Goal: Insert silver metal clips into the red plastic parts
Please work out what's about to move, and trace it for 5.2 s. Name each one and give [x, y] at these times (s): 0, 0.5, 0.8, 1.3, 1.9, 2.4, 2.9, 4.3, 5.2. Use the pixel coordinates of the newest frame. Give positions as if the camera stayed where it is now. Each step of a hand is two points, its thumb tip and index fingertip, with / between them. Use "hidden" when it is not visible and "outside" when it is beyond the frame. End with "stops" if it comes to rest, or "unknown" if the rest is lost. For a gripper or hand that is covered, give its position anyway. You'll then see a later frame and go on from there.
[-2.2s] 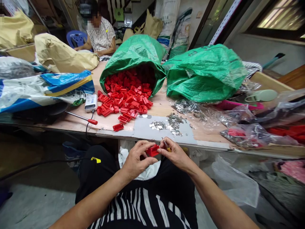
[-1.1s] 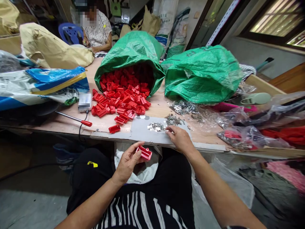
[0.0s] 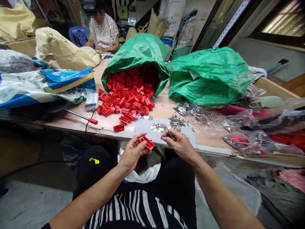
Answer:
red plastic part: [147, 143] [149, 145] [149, 144] [144, 136] [145, 136] [145, 138] [149, 146] hidden hidden
red plastic part: [119, 128] [119, 128] [119, 128] [119, 128] [119, 128] [119, 128] [119, 128] [118, 126] [129, 133]
small yellow-handled screwdriver: [172, 137] [170, 143] [169, 147] [159, 141] [153, 141] [151, 142] hidden hidden hidden
left hand: [146, 141]/[146, 134] [151, 143]/[152, 135] [151, 146]/[149, 135] [149, 141]/[148, 131] [148, 142]/[150, 132] [149, 142]/[150, 134] [147, 139]/[146, 142] [123, 131]/[118, 122] [133, 138]/[127, 127]
right hand: [162, 136]/[163, 137] [157, 152]/[155, 152] [161, 148]/[158, 140] [156, 142]/[153, 140] [153, 142]/[151, 141] [152, 142]/[150, 141] [156, 150]/[151, 140] [163, 135]/[162, 133] [164, 133]/[163, 132]

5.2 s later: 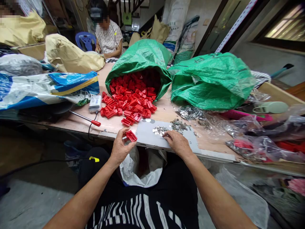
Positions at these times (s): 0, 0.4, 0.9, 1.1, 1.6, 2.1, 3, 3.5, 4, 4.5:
red plastic part: [131, 135] [141, 143] [146, 145] [146, 148] [146, 149] [147, 147] [150, 152] [153, 134] [144, 125] [146, 136]
small yellow-handled screwdriver: hidden hidden [171, 140] [165, 143] [160, 151] hidden hidden hidden hidden hidden
left hand: [135, 141]/[129, 130] [145, 150]/[140, 136] [146, 149]/[145, 136] [143, 146]/[148, 141] [149, 148]/[149, 144] [145, 141]/[148, 135] [151, 149]/[153, 143] [154, 136]/[156, 130] [147, 128]/[148, 120] [151, 140]/[146, 131]
right hand: [166, 137]/[164, 136] [164, 136]/[164, 136] [163, 138]/[163, 139] [157, 142]/[157, 143] [153, 151]/[151, 150] [155, 149]/[154, 150] [153, 159]/[153, 159] [176, 140]/[174, 139] [183, 137]/[181, 138] [178, 138]/[177, 138]

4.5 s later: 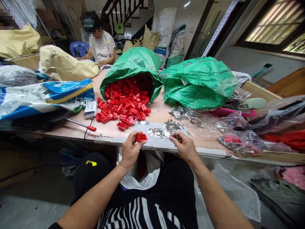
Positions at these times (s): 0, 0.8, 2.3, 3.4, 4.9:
red plastic part: [141, 137] [144, 146] [144, 155] [143, 150] [145, 150]
small yellow-handled screwdriver: hidden hidden [157, 149] [160, 143] hidden
left hand: [145, 141]/[140, 133] [148, 151]/[145, 141] [145, 160]/[143, 150] [149, 154]/[145, 146] [148, 153]/[146, 141]
right hand: [170, 137]/[171, 138] [150, 145]/[149, 146] [154, 152]/[153, 148] [152, 144]/[152, 146] [153, 156]/[149, 156]

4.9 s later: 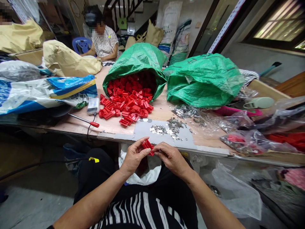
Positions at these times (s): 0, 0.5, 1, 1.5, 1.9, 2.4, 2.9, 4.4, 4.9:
red plastic part: [148, 147] [148, 149] [149, 149] [150, 149] [151, 147] [141, 135] stops
small yellow-handled screwdriver: hidden hidden hidden hidden [162, 147] [156, 140] [151, 142] [149, 141] [148, 141]
left hand: [151, 150]/[149, 138] [150, 149]/[150, 139] [151, 150]/[151, 140] [152, 152]/[152, 140] [154, 154]/[152, 142] [145, 140]/[145, 131] [145, 141]/[147, 132] stops
right hand: [155, 152]/[152, 152] [155, 156]/[151, 155] [155, 156]/[153, 156] [155, 156]/[155, 154] [154, 149]/[159, 148] [154, 141]/[151, 138] [151, 142]/[149, 141] stops

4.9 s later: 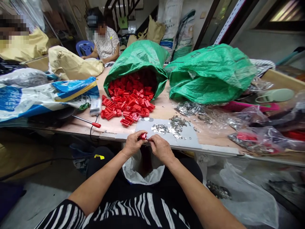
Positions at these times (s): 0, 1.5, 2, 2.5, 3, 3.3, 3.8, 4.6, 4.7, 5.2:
red plastic part: [143, 136] [141, 139] [141, 147] [142, 150] [142, 158] hidden hidden hidden hidden hidden
red plastic part: hidden hidden hidden hidden hidden [135, 118] [133, 147] [144, 154] [144, 154] [146, 151]
small yellow-handled screwdriver: [149, 141] [159, 141] hidden hidden hidden hidden hidden hidden hidden [174, 144]
silver metal clip: hidden hidden hidden hidden hidden hidden hidden hidden [183, 137] [165, 148]
left hand: [147, 140]/[147, 133] [146, 142]/[145, 135] [139, 143]/[141, 143] [138, 144]/[142, 146] [141, 154]/[141, 152] [142, 157]/[143, 153] [130, 143]/[138, 142] [145, 155]/[141, 150] [145, 155]/[142, 149] [150, 156]/[147, 145]
right hand: [151, 142]/[149, 142] [157, 143]/[155, 141] [147, 151]/[143, 143] [146, 151]/[142, 147] [142, 142]/[140, 137] [137, 129]/[135, 123] [138, 158]/[132, 156] [184, 138]/[183, 138] [185, 138]/[185, 138] [167, 144]/[167, 145]

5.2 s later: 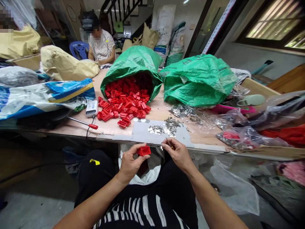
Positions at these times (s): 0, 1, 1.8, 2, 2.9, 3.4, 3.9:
red plastic part: [144, 151] [144, 152] [146, 156] [146, 155] [146, 157] [141, 151] [139, 146]
small yellow-handled screwdriver: [170, 144] hidden [158, 152] [159, 153] [157, 155] [163, 144] [167, 135]
left hand: [148, 155]/[145, 145] [149, 156]/[146, 146] [150, 160]/[149, 151] [150, 159]/[149, 149] [148, 161]/[147, 153] [144, 153]/[141, 148] [140, 145]/[139, 139]
right hand: [163, 143]/[164, 145] [154, 149]/[151, 149] [151, 153]/[154, 154] [151, 153]/[154, 153] [153, 160]/[154, 155] [162, 133]/[162, 132] [159, 135]/[160, 136]

